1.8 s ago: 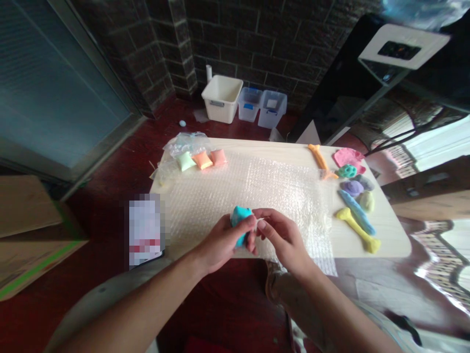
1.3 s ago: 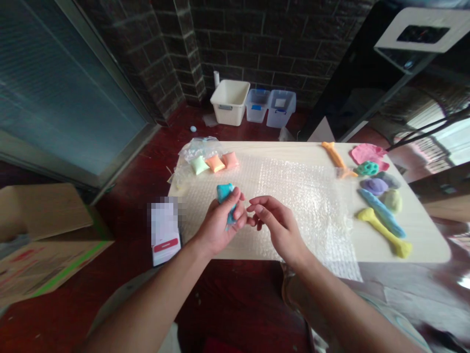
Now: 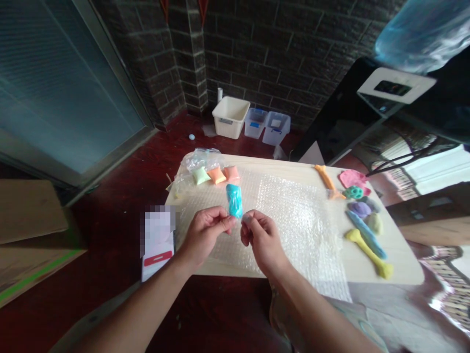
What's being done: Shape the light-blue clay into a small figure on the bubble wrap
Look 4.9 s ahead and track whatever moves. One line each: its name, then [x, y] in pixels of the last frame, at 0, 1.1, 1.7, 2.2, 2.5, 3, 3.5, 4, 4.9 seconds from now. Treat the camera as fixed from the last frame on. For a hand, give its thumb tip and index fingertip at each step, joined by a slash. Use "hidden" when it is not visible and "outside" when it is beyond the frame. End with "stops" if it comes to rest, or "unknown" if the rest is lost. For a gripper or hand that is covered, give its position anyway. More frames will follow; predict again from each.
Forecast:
packet of light-blue clay: [234, 201] [257, 209] [251, 212] [253, 210] [258, 207] [255, 210] stops
left hand: [240, 217]/[231, 231] [261, 230]/[253, 244] [261, 231]/[251, 244] [257, 229]/[251, 239] [260, 227]/[247, 236] [263, 224]/[255, 234] [263, 224]/[257, 233] [263, 224]/[256, 234] [263, 230]/[257, 239]
right hand: [246, 213]/[247, 229] [263, 221]/[266, 239] [262, 219]/[267, 235] [262, 219]/[265, 236] [261, 225]/[264, 239] [263, 216]/[267, 236] [262, 216]/[269, 236] [263, 215]/[273, 235] [265, 220]/[265, 237]

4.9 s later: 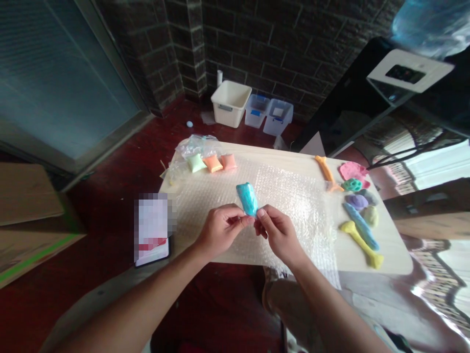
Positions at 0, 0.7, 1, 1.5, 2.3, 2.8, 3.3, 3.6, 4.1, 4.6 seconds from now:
packet of light-blue clay: [247, 199] [255, 211] [253, 213] [257, 221] [255, 230] [242, 238] [243, 215] [243, 208] [239, 211] [240, 218]
left hand: [256, 220]/[249, 228] [244, 206]/[245, 198] [248, 209]/[244, 199] [255, 227]/[261, 224] [252, 216]/[250, 220] [251, 214]/[247, 219] [234, 196]/[231, 202] [232, 193]/[228, 198] [234, 196]/[227, 200] [238, 200]/[230, 205]
right hand: [258, 210]/[258, 227] [268, 209]/[270, 223] [266, 210]/[267, 226] [261, 209]/[262, 230] [258, 216]/[257, 225] [257, 216]/[255, 226] [253, 217]/[253, 206] [249, 220]/[249, 210] [251, 224]/[243, 219] [252, 229]/[244, 228]

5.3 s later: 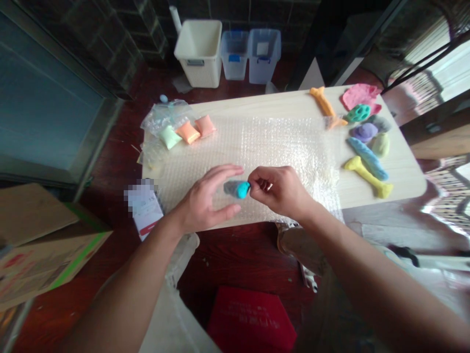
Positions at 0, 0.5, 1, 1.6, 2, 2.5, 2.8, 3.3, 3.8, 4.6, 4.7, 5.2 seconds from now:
packet of light-blue clay: [241, 189] [235, 188] [228, 176] [239, 176] [234, 169] [234, 162] [237, 161] [240, 164] [243, 169] [231, 178] [230, 176] [235, 171]
left hand: [240, 207]/[245, 174] [244, 200]/[242, 191] [222, 164]/[236, 174] [239, 176]/[240, 185] [235, 173]/[232, 163] [236, 176]/[233, 170] [238, 180]/[231, 181] [240, 182]/[240, 194] [239, 186]/[237, 198] [239, 177]/[251, 184] [230, 174]/[245, 185] [228, 175]/[226, 194]
right hand: [252, 185]/[252, 189] [253, 185]/[251, 189] [227, 201]/[234, 203] [238, 191]/[237, 205] [232, 195]/[239, 201] [238, 184]/[249, 196] [238, 181]/[246, 192] [235, 192]/[241, 196] [232, 199]/[240, 197] [225, 203]/[240, 214] [225, 200]/[237, 212] [230, 191]/[236, 207]

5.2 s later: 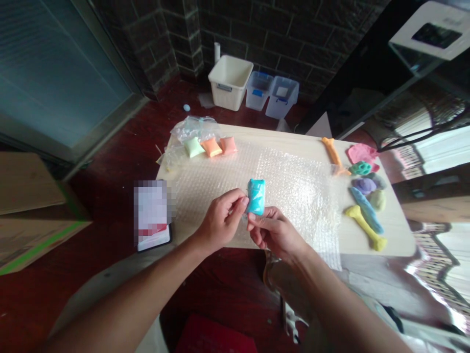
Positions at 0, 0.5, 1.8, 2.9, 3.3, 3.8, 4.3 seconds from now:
packet of light-blue clay: [256, 197] [247, 205] [257, 195] [255, 205] [256, 220] [255, 220] [263, 229]
right hand: [249, 215]/[249, 230] [242, 225]/[248, 238] [273, 193]/[266, 196] [266, 199]/[261, 192] [265, 200]/[266, 211] [272, 204]/[270, 214] [277, 207]/[276, 220]

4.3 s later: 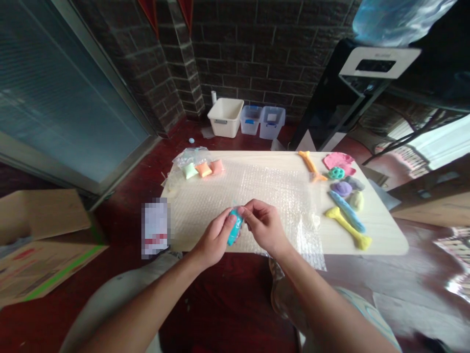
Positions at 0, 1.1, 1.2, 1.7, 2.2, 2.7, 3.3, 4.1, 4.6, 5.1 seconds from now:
packet of light-blue clay: [234, 227] [202, 234] [202, 235] [206, 221] [211, 224] [213, 224] [213, 225] [214, 228] [217, 220] [209, 221]
left hand: [233, 213]/[241, 212] [222, 239]/[211, 245] [223, 238]/[212, 243] [217, 224]/[209, 222] [225, 230]/[213, 228] [225, 226]/[221, 217] [226, 236]/[217, 232] [212, 236]/[212, 236] [227, 236]/[221, 223] [214, 215]/[208, 215]
right hand: [239, 205]/[245, 218] [211, 232]/[206, 240] [213, 233]/[205, 242] [228, 219]/[227, 216] [228, 224]/[233, 230] [226, 227]/[231, 235] [234, 225]/[232, 220] [230, 228]/[225, 233] [236, 224]/[235, 230] [227, 238]/[219, 238]

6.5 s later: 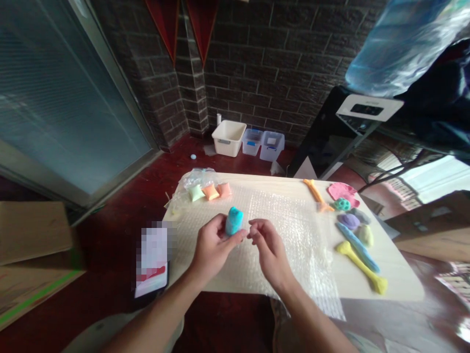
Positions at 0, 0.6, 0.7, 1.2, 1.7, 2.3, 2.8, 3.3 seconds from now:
packet of light-blue clay: [234, 221] [253, 234] [250, 234] [234, 250] [228, 239] [226, 236] [229, 238] [230, 243]
left hand: [248, 231]/[236, 234] [241, 228]/[240, 240] [236, 227]/[235, 241] [224, 233]/[224, 245] [215, 224]/[211, 239] [213, 224]/[208, 240] [215, 227]/[214, 242] [217, 232]/[212, 250]
right hand: [251, 229]/[248, 229] [263, 229]/[256, 221] [258, 235]/[253, 222] [223, 266]/[229, 264] [230, 251]/[234, 235] [233, 245]/[240, 238] [231, 247]/[238, 239] [231, 252]/[233, 240]

